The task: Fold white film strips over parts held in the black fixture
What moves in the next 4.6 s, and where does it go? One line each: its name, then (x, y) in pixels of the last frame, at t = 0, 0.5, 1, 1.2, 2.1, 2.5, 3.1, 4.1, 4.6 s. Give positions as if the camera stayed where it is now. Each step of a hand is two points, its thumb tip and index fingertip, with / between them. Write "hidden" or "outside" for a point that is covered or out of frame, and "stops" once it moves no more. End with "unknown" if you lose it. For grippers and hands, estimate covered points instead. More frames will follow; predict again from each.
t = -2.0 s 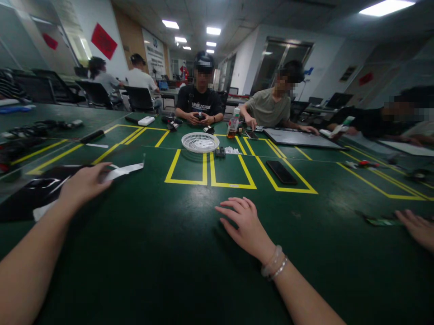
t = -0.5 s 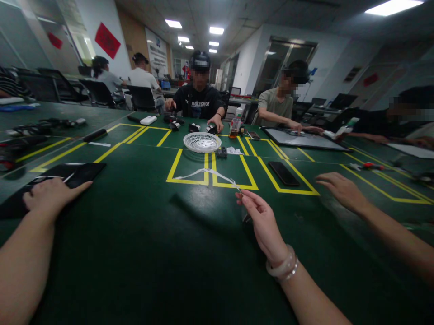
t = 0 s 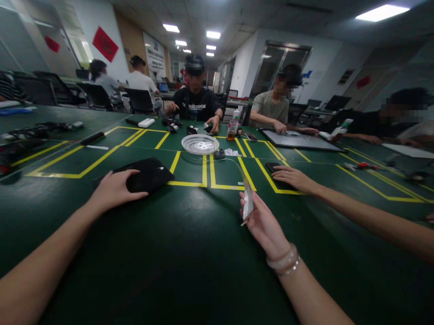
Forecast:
white flat film strip: (244, 178) (250, 177) (232, 162) (184, 207) (187, 229) (178, 215) (97, 183) (91, 186) (154, 193)
glossy black fixture plate: (136, 179) (195, 218) (197, 220) (195, 220) (195, 220) (185, 206) (88, 180) (75, 185) (75, 185)
left hand: (146, 190)/(138, 173) (191, 245)/(199, 212) (194, 248)/(202, 227) (191, 251)/(203, 247) (193, 249)/(201, 211) (183, 229)/(188, 198) (112, 182)/(94, 174) (104, 184)/(89, 185) (156, 198)/(160, 189)
right hand: (252, 193)/(249, 190) (252, 193)/(249, 186) (234, 206)/(230, 194) (220, 225)/(210, 217) (222, 226)/(218, 227) (228, 223)/(224, 225) (228, 225)/(225, 228) (229, 223)/(225, 227) (216, 232)/(213, 226)

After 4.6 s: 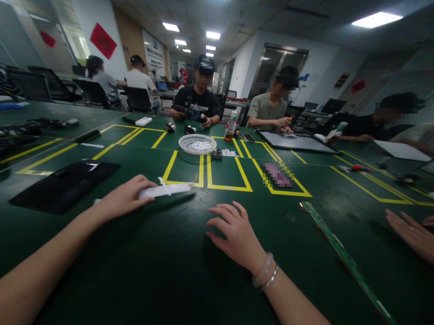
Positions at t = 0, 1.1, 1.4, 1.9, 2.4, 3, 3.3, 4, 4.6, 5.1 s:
white flat film strip: (149, 192) (238, 180) (242, 173) (240, 177) (240, 177) (175, 214) (183, 225) (178, 221) (90, 179) (71, 182)
glossy black fixture plate: (66, 184) (67, 181) (67, 180) (140, 177) (192, 218) (191, 216) (191, 216) (185, 212) (77, 176) (51, 183)
right hand: (211, 232)/(208, 226) (243, 195)/(241, 191) (245, 195)/(243, 192) (245, 197)/(242, 191) (242, 196)/(242, 188) (222, 227)/(205, 223) (218, 232)/(207, 230) (218, 225)/(218, 229) (219, 223)/(217, 223) (221, 223)/(217, 223)

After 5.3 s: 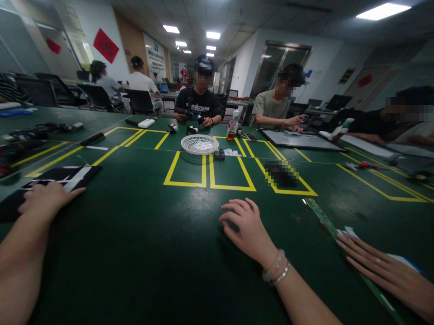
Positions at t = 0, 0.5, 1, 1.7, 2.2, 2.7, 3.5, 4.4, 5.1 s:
white flat film strip: (70, 185) (108, 176) (184, 220) (219, 179) (242, 176) (241, 179) (238, 177) (191, 229) (188, 227)
glossy black fixture plate: (47, 189) (50, 189) (50, 189) (47, 190) (53, 187) (93, 177) (195, 220) stops
left hand: (93, 183)/(73, 186) (110, 179)/(106, 172) (175, 222)/(186, 214) (116, 179)/(99, 171) (89, 183)/(70, 181) (122, 181)/(109, 168) (188, 253)/(201, 217) (187, 232)/(187, 229) (189, 245)/(198, 208)
right hand: (226, 223)/(221, 223) (224, 224)/(220, 223) (216, 236)/(211, 227) (240, 200)/(236, 194) (249, 197)/(243, 198) (249, 199)/(244, 197) (238, 202)/(236, 188) (215, 238)/(205, 230) (223, 222)/(214, 210)

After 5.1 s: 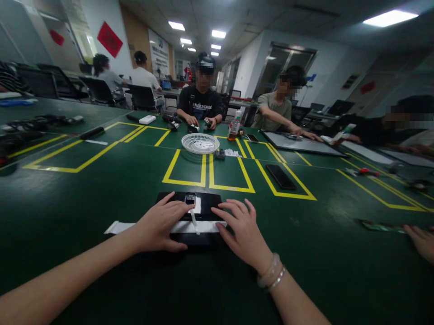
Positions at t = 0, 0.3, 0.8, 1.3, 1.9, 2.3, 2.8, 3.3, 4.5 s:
white flat film strip: (184, 227) (144, 188) (70, 179) (101, 185) (139, 192) (176, 233) (227, 173) (244, 180) (241, 178)
glossy black fixture plate: (190, 218) (150, 179) (52, 181) (37, 186) (37, 186) (37, 186) (35, 186) (44, 181) (196, 221)
left hand: (185, 245)/(195, 207) (153, 196)/(150, 174) (94, 175)/(64, 173) unknown
right hand: (220, 223)/(211, 210) (223, 218)/(216, 206) (223, 220)/(215, 209) (223, 220)/(215, 209) (222, 223)/(212, 209) (207, 245)/(208, 239) (249, 194)/(242, 195) (249, 200)/(244, 196) (240, 200)/(239, 190)

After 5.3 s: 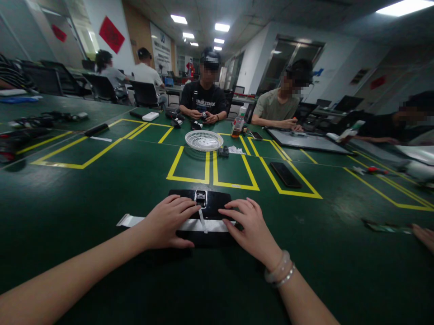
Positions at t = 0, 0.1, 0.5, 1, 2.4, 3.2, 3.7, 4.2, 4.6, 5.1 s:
white flat film strip: (189, 225) (188, 225) (190, 225) (140, 179) (83, 175) (176, 209) (229, 177) (234, 177) (234, 177) (240, 176)
glossy black fixture plate: (199, 217) (199, 217) (199, 218) (146, 171) (54, 180) (54, 180) (55, 181) (62, 177) (177, 190) (198, 212)
left hand: (192, 243)/(202, 210) (193, 246)/(203, 208) (193, 246)/(207, 210) (152, 185)/(148, 168) (92, 173)/(72, 167) (175, 216)/(184, 199) (110, 171)/(96, 169) (98, 179)/(82, 182) (174, 210)/(176, 178) (191, 240)/(204, 201)
right hand: (227, 221)/(219, 212) (229, 217)/(221, 210) (232, 213)/(225, 207) (232, 214)/(225, 203) (229, 216)/(223, 207) (217, 233)/(209, 219) (255, 194)/(254, 196) (256, 196)/(254, 197) (256, 196)/(250, 194) (250, 198)/(248, 191)

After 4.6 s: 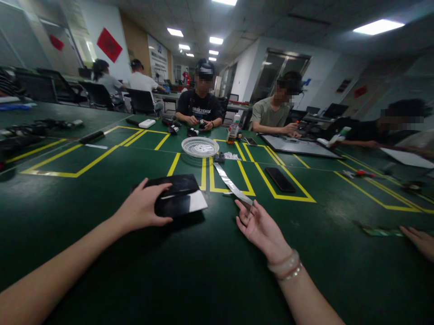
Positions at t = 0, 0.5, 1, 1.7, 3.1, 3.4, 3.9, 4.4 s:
white flat film strip: (229, 183) (235, 182) (191, 194) (187, 226) (183, 224) (183, 224) (182, 224) (187, 228)
glossy black fixture plate: (173, 198) (195, 219) stops
left hand: (170, 217)/(172, 185) (188, 248)/(200, 208) (184, 234)/(196, 226) (182, 229)/(182, 226) (187, 246)/(198, 210) (187, 246)/(197, 211) (186, 251)/(191, 208) (189, 247)/(193, 226)
right hand: (251, 202)/(245, 200) (245, 204)/(243, 197) (231, 228)/(210, 217) (220, 235)/(212, 229) (223, 227)/(213, 216) (222, 227)/(213, 217) (215, 240)/(206, 233) (211, 244)/(200, 230)

